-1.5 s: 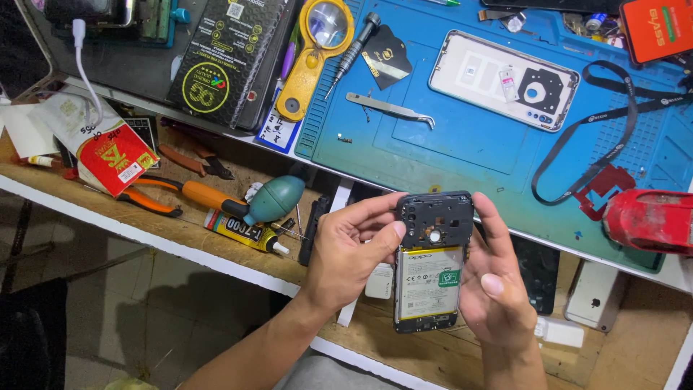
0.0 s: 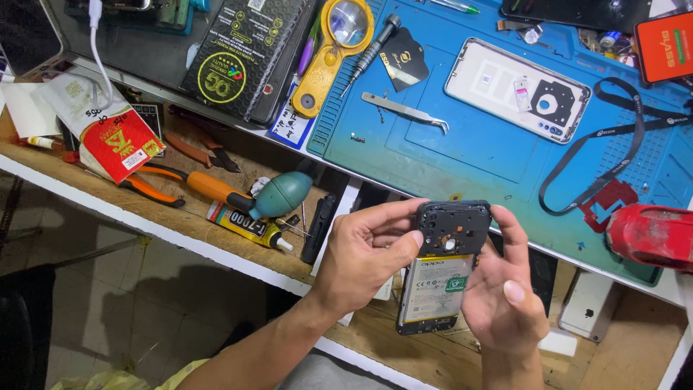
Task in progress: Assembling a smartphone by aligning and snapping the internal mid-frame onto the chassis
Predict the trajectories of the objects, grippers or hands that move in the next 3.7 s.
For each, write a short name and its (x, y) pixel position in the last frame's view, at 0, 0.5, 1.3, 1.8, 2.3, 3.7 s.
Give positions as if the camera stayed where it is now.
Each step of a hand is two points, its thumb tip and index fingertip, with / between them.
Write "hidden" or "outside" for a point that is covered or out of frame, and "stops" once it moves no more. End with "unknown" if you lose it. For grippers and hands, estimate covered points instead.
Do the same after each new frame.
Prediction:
open black Oppo smartphone with exposed battery: (442, 266) (441, 266) (442, 267) (441, 268) (443, 286) (454, 302)
left hand: (419, 237)/(426, 201) (419, 234)/(424, 202) (421, 237)/(428, 199) (419, 233)/(425, 206) (421, 246)/(430, 220) (434, 261)/(443, 241)
right hand: (507, 288)/(495, 210) (507, 289)/(492, 205) (510, 289)/(493, 206) (509, 292)/(490, 205) (474, 263)/(462, 220) (477, 255)/(463, 259)

